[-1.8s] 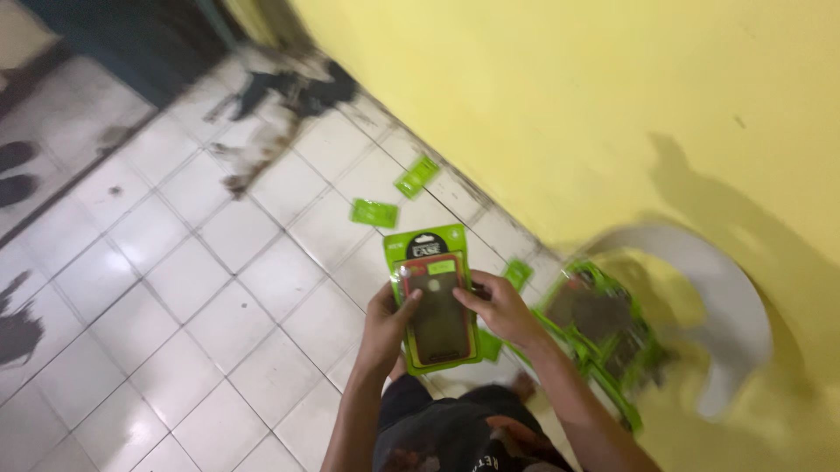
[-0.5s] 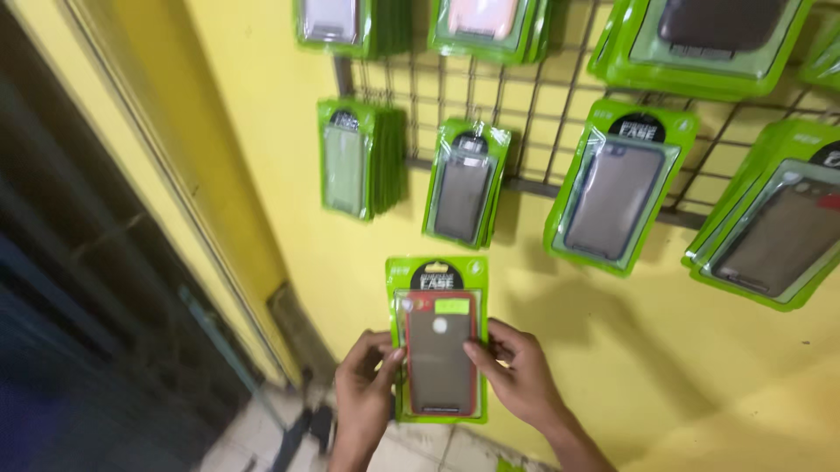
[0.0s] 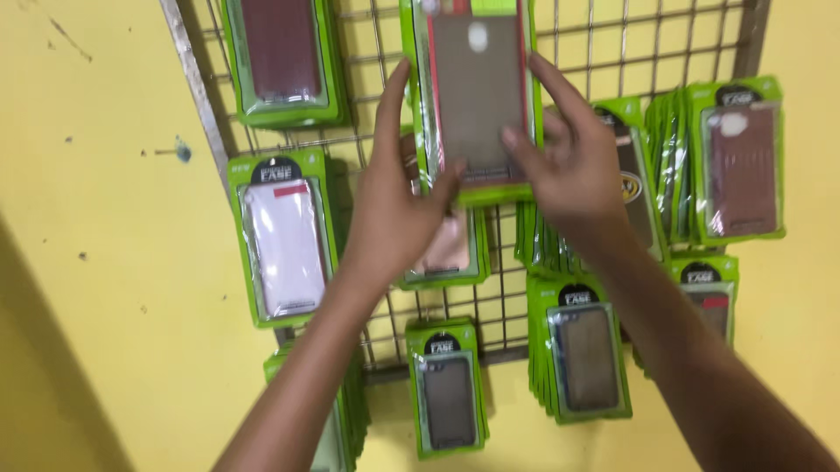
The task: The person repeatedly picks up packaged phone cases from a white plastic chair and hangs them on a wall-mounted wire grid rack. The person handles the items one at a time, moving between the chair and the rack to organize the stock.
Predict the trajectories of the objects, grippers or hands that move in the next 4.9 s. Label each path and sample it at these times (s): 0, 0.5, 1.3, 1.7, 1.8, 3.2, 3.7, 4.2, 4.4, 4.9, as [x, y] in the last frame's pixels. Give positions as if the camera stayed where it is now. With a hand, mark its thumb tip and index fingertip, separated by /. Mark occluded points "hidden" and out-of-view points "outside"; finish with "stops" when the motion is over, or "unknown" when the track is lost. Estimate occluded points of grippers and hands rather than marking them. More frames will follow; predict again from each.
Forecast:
red-edged smoky phone case in green package: [472, 81] outside [495, 20] hidden hidden hidden hidden hidden hidden hidden
left hand: [453, 181]/[399, 86] outside [475, 105]/[447, 55] [539, 467]/[557, 436] outside outside outside outside outside outside
right hand: [506, 142]/[538, 61] outside [537, 70]/[545, 24] outside outside outside outside outside outside outside

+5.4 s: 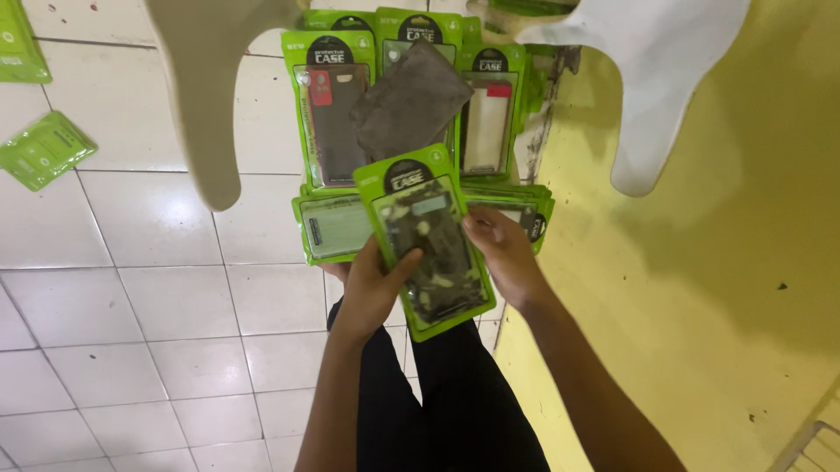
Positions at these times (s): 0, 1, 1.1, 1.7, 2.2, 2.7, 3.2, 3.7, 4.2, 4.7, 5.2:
camouflage phone case in green package: [425, 244] [350, 319] [344, 327] [353, 328] [351, 390] [359, 457] outside [325, 429] outside [96, 448] [78, 422]
grey-brown wiping cloth: [409, 102] [406, 135] [408, 138] hidden hidden hidden hidden hidden hidden hidden hidden
left hand: [413, 252]/[404, 227] [316, 334]/[321, 317] [308, 355]/[313, 333] outside unknown
right hand: [469, 218]/[466, 217] [454, 119]/[468, 104] [453, 126]/[457, 110] unknown

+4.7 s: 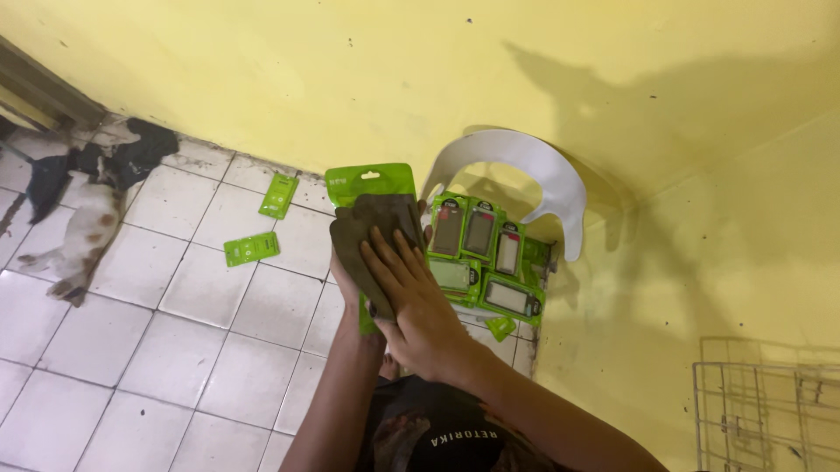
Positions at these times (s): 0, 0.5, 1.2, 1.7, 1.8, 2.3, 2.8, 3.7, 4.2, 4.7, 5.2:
camouflage phone case in green package: [375, 236] [386, 223] [418, 271] [423, 290] [423, 292] [429, 289] [355, 303] [70, 355] outside outside hidden
grey-brown wiping cloth: [377, 245] [395, 265] [486, 275] [469, 227] [456, 231] [460, 259] stops
left hand: [340, 229]/[377, 197] [348, 204]/[391, 176] [396, 269]/[395, 256] [413, 289]/[409, 289] [413, 290]/[411, 289] [417, 286]/[412, 286] [327, 306]/[336, 298] [53, 387]/[74, 397] outside outside unknown
right hand: [367, 309]/[364, 244] [394, 337]/[388, 261] [495, 263]/[501, 280] [469, 231]/[469, 211] [461, 242]/[460, 223] [447, 263]/[445, 253] [362, 282]/[362, 292] [104, 329]/[144, 337] outside outside unknown

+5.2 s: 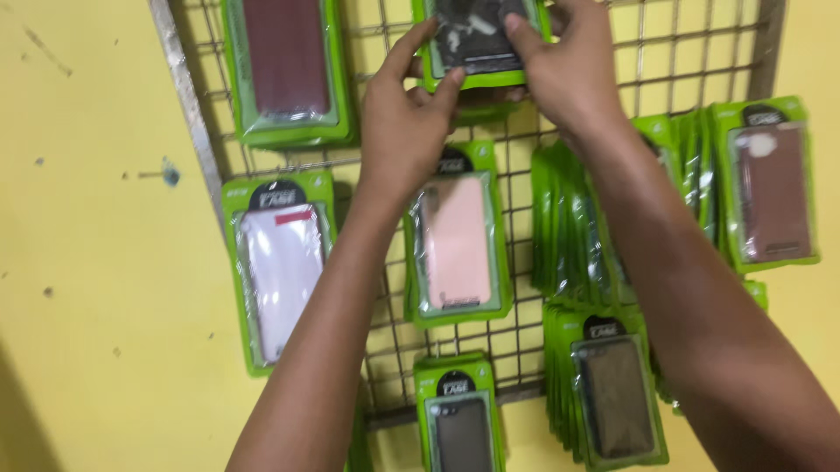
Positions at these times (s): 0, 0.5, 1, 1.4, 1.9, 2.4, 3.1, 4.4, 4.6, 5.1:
camouflage phone case in green package: [480, 20] outside outside outside outside [457, 61] hidden hidden hidden hidden
left hand: [460, 77]/[428, 15] [460, 70]/[434, 22] [451, 29]/outside [447, 38]/outside [448, 43]/outside [459, 238]/[446, 197] outside outside outside outside
right hand: [504, 15]/outside [498, 14]/outside outside outside outside [584, 223]/[581, 179] outside outside outside outside

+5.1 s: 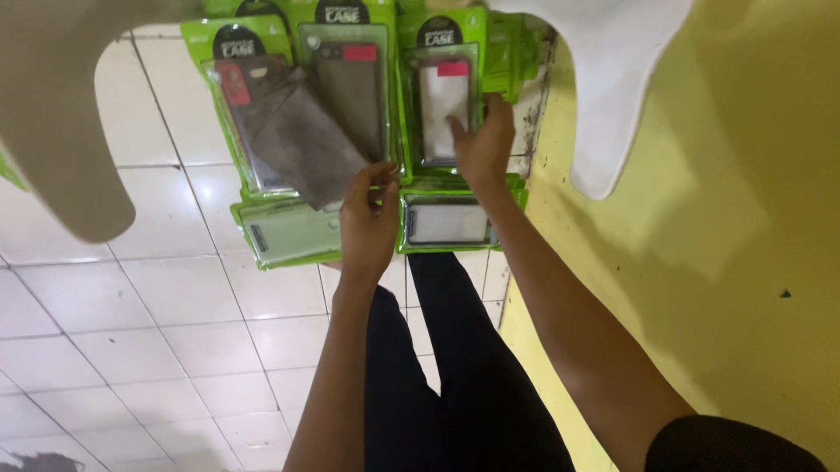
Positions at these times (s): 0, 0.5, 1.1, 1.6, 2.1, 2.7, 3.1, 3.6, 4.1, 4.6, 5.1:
clear phone case with red sticker in green package: [445, 98] [339, 200] [283, 285] [254, 376] outside outside outside outside outside outside outside
grey-brown wiping cloth: [302, 138] [302, 138] [337, 107] outside outside outside outside outside outside outside outside
left hand: [394, 185]/[391, 165] [347, 240]/[337, 221] [281, 308]/[276, 289] [245, 421]/[231, 345] outside outside outside outside outside outside outside
right hand: [445, 116]/[478, 94] [375, 208]/[385, 188] [366, 134]/[379, 120] outside outside outside outside outside outside outside outside

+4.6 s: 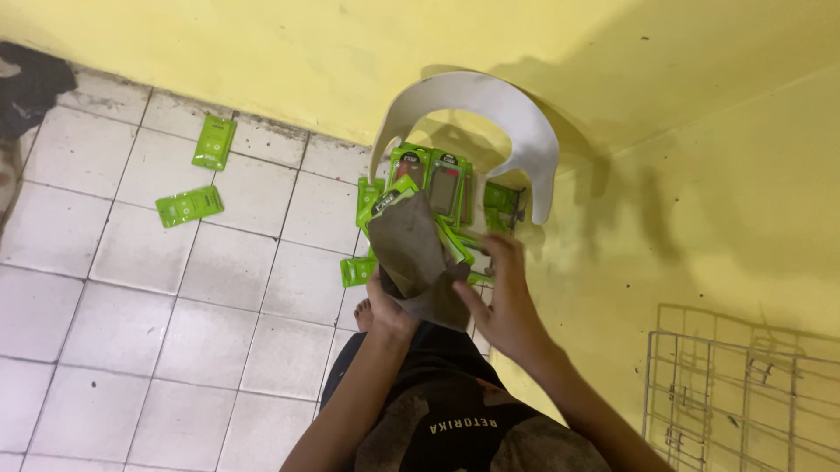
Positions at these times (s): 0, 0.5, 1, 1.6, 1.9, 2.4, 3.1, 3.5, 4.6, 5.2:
clear phone case with red sticker in green package: [413, 243] [394, 228] [433, 259] [429, 240] [410, 200] [451, 242] [446, 253] [418, 228] [399, 262] [376, 275]
grey-brown wiping cloth: [417, 258] [408, 250] [441, 252] [441, 196] [426, 246] [473, 203] [562, 173] [428, 218] [451, 188] [429, 215]
left hand: [384, 256]/[406, 236] [382, 250]/[409, 235] [422, 264]/[443, 250] [403, 232]/[440, 225] [372, 205]/[416, 196] [448, 231]/[460, 191] [413, 233]/[458, 218] [382, 215]/[423, 187] [383, 250]/[381, 248] [359, 267]/[361, 262]
right hand: [463, 288]/[486, 245] [485, 301]/[483, 289] [427, 310]/[439, 236] [429, 249]/[426, 186] [420, 311]/[408, 259] [476, 258]/[482, 221] [520, 234]/[546, 178] [415, 271]/[408, 217] [453, 191]/[453, 177] [420, 237]/[422, 223]

